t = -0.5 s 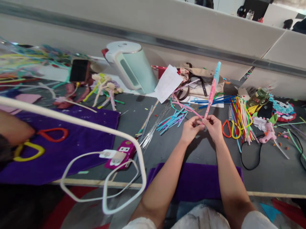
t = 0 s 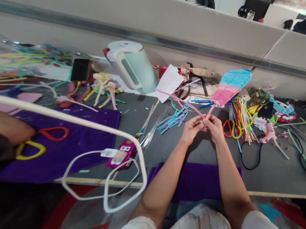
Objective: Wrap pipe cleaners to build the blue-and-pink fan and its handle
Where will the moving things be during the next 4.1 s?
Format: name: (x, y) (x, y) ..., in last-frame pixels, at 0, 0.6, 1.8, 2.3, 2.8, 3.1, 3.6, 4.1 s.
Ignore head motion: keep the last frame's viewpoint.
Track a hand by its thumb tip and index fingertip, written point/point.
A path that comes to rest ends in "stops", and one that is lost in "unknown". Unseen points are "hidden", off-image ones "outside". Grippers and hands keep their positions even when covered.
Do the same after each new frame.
blue-and-pink pipe cleaner fan: (230, 88) (225, 93) (226, 85) (221, 84) (228, 95) (241, 108) (237, 94) (239, 100)
long pink pipe cleaner: (181, 100) (174, 109) (182, 109) (167, 113) (178, 111) (196, 104) (183, 108) (182, 105)
left hand: (206, 124)/(206, 116) (206, 125)/(206, 117) (207, 127)/(205, 117) (207, 126)/(207, 116) (207, 126)/(206, 120) (205, 124)/(204, 116) (206, 124)/(207, 118) (204, 123)/(203, 122)

